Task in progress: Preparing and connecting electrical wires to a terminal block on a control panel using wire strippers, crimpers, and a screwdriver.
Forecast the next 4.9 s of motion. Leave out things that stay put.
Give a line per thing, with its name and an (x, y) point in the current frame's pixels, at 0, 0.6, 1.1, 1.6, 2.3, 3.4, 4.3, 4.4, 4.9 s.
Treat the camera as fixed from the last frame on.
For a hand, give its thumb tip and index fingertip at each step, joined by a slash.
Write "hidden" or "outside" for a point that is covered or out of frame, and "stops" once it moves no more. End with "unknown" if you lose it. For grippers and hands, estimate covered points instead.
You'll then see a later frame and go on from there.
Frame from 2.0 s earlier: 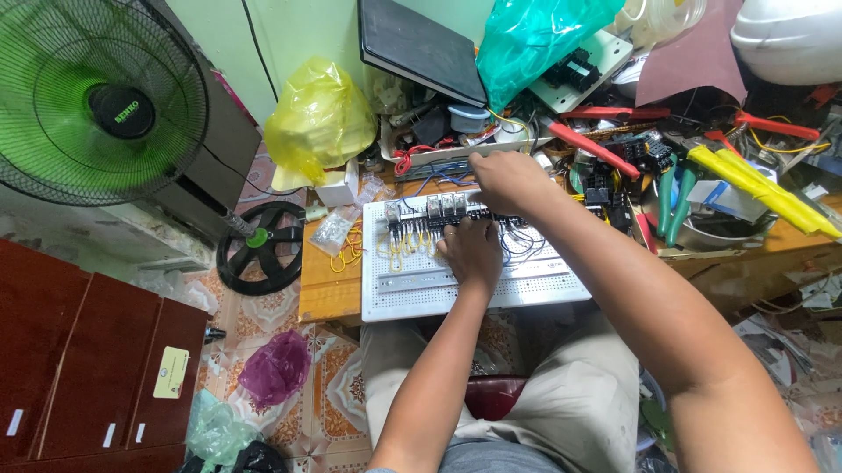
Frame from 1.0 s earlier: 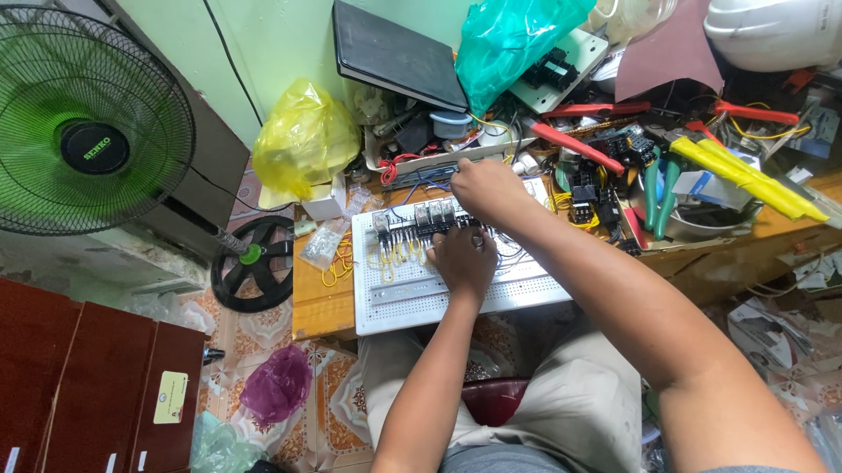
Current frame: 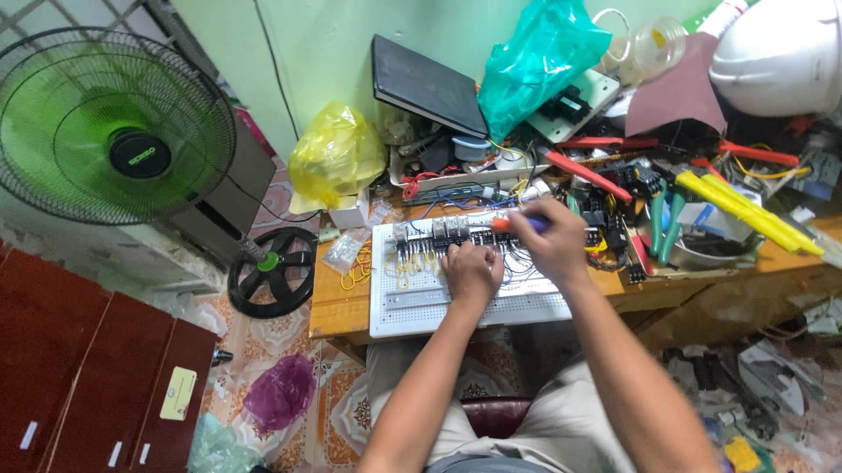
blue and orange screwdriver: (513, 225) (544, 263) (553, 253) (536, 263) (531, 274) (529, 276) (541, 280) stops
left hand: (496, 260)/(491, 262) (492, 260)/(494, 257) (493, 260)/(492, 252) (333, 248)/(338, 241) (350, 260)/(354, 252) (398, 250)/(396, 245) (471, 264)/(476, 270) (473, 265)/(477, 270) (486, 271)/(487, 272)
right hand: (503, 213)/(516, 218) (546, 254)/(551, 260) (554, 252)/(559, 254) (527, 267)/(537, 266) (524, 273)/(533, 272) (519, 272)/(527, 268) (488, 269)/(487, 270) stops

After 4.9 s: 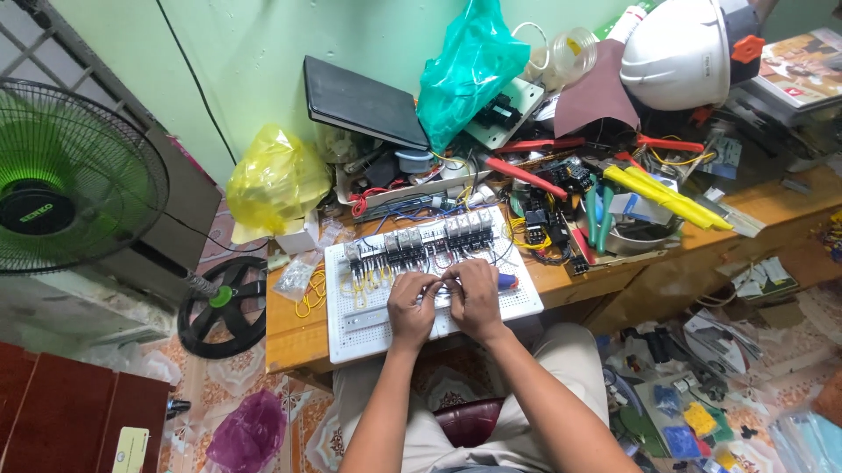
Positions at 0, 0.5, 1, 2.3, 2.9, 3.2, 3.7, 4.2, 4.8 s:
left hand: (441, 279)/(442, 280) (415, 272)/(420, 270) (422, 283)/(420, 279) (436, 288)/(435, 281) (438, 284)/(440, 278) (442, 283)/(443, 276) (430, 279)/(431, 279) (439, 279)/(439, 275) (442, 282)/(443, 278)
right hand: (447, 276)/(445, 279) (459, 268)/(457, 271) (302, 286)/(301, 277) (291, 282)/(297, 276) (288, 274)/(287, 277) (285, 272)/(279, 273) (426, 253)/(423, 245) (451, 282)/(450, 277) (453, 282)/(452, 279)

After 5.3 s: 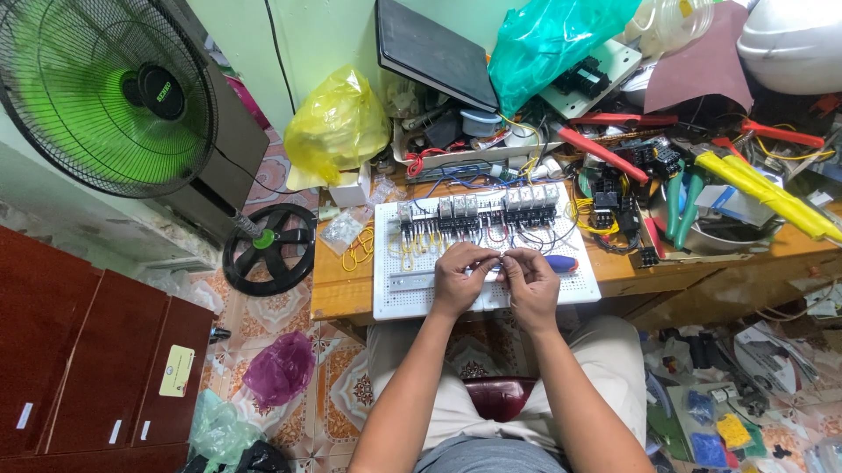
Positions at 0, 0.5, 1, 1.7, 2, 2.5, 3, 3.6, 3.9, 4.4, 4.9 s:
short red wire: (495, 259) (497, 257) (499, 257) (501, 257) (499, 245) (491, 237) (491, 236) (498, 238) (497, 241) (500, 246) (498, 250)
small metal crimp terminal: (501, 258) (503, 256) (506, 255) (507, 255) (506, 242) (498, 231) (498, 229) (505, 232) (504, 236) (505, 244) (504, 247)
left hand: (497, 255)/(500, 252) (500, 259)/(500, 252) (500, 257)/(503, 254) (501, 257)/(504, 254) (500, 246)/(501, 241) (491, 241)/(490, 233) (492, 243)/(496, 236) (497, 244)/(502, 236) (497, 249)/(502, 241) (493, 253)/(498, 248) (492, 251)/(500, 249)
right hand: (507, 258)/(505, 253) (509, 256)/(508, 253) (512, 253)/(508, 252) (513, 253)/(510, 250) (512, 242)/(508, 240) (508, 232)/(502, 226) (512, 234)/(505, 228) (516, 236)/(508, 230) (514, 237)/(508, 232) (514, 245)/(508, 240) (515, 250)/(511, 247)

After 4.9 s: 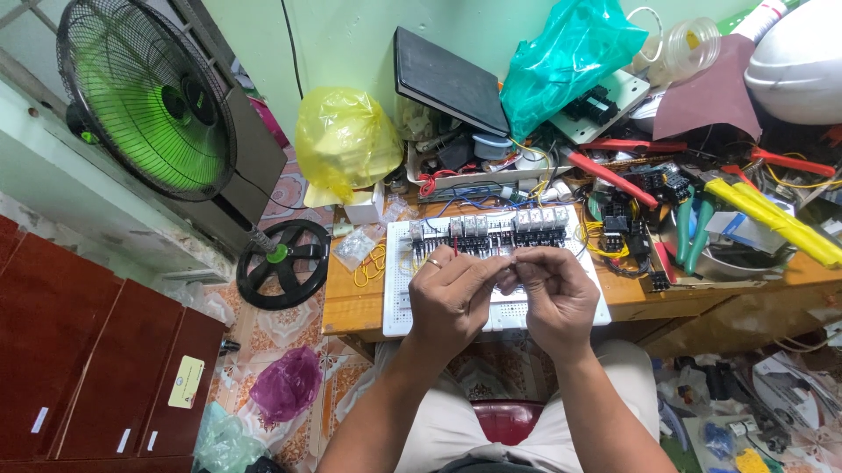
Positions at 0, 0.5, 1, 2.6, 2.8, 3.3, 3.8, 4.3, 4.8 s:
yellow-handled crimping pliers: (751, 205) (751, 205) (751, 205) (751, 205) (751, 205) (771, 287) (790, 372) (619, 303) (587, 310)
short red wire: (508, 264) (508, 267) (509, 276) (505, 318) (487, 305) (475, 304) (469, 305) (492, 316) hidden
left hand: (502, 265)/(510, 262) (504, 268)/(510, 264) (510, 272)/(511, 268) (495, 297)/(494, 294) (476, 291)/(475, 290) (455, 282)/(453, 266) (457, 290)/(458, 274) (476, 314)/(476, 298) (484, 340)/(490, 324)
right hand: (524, 264)/(520, 261) (523, 267)/(517, 263) (527, 272)/(520, 273) (591, 290)/(573, 245) (728, 222)/(764, 195) unknown

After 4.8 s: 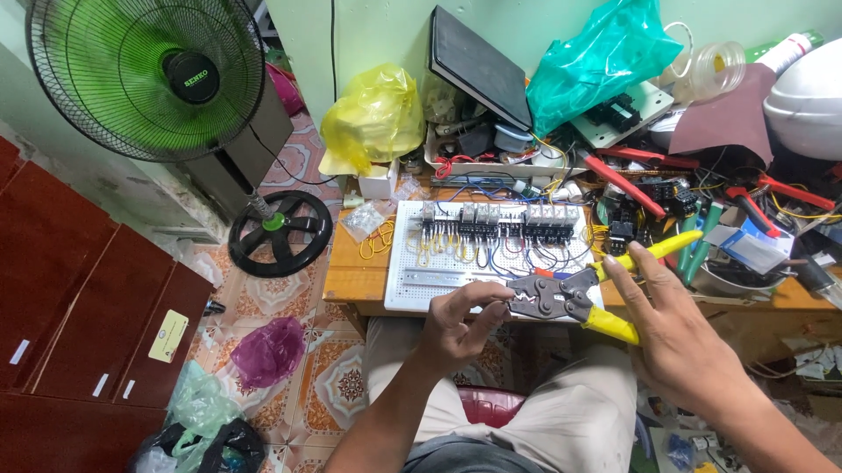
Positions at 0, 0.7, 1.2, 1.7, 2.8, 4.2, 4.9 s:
yellow-handled crimping pliers: (603, 296) (598, 301) (602, 299) (604, 304) (614, 321) (602, 322) (606, 323)
left hand: (502, 311)/(510, 296) (502, 308)/(514, 296) (502, 311)/(515, 303) (507, 313)/(519, 301) (518, 326)/(535, 317) (506, 314)/(525, 298) (514, 326)/(531, 308)
right hand: (647, 340)/(610, 263) (638, 331)/(602, 263) (631, 319)/(605, 256) (614, 314)/(606, 261) (616, 321)/(621, 304) (638, 341)/(606, 283) (619, 332)/(611, 304)

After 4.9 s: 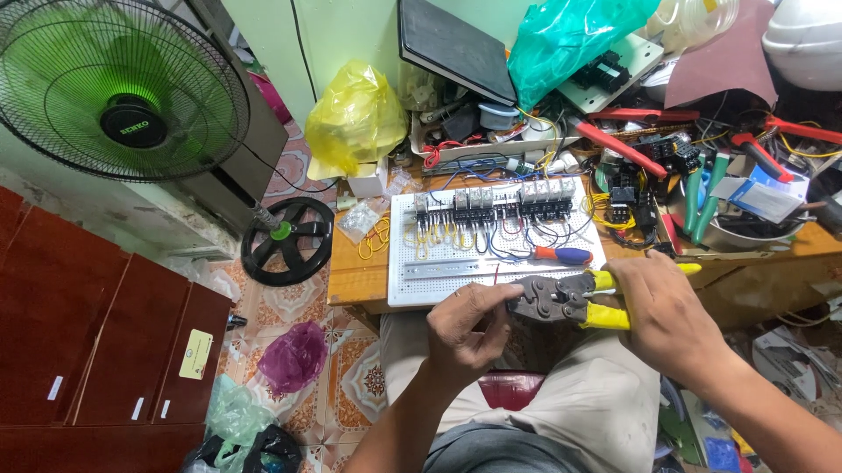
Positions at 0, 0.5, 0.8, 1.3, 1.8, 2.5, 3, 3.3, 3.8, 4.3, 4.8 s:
yellow-handled crimping pliers: (603, 297) (605, 306) (589, 289) (586, 295) (604, 329) (794, 164) (781, 174) stops
short red wire: (497, 275) (512, 286) hidden hidden hidden (468, 270) (484, 274) (512, 300) (504, 308) (498, 303) (519, 303)
left hand: (505, 312)/(518, 292) (510, 325)/(523, 301) (501, 304)/(510, 281) (515, 293)/(524, 273) (525, 301)/(530, 268) (441, 247)/(443, 250) (452, 255)/(454, 261) (476, 267)/(481, 273) (467, 270)/(474, 277) (458, 271)/(465, 273) (514, 314)/(516, 302)
right hand: (622, 303)/(610, 276) (623, 321)/(608, 288) (625, 305)/(614, 271) (606, 309)/(610, 298) (614, 354)/(591, 308) (780, 194)/(824, 173) (668, 205)/(688, 205) (481, 455)/(503, 461) (529, 408)/(540, 397) (515, 300)/(515, 299) (521, 307)/(536, 306)

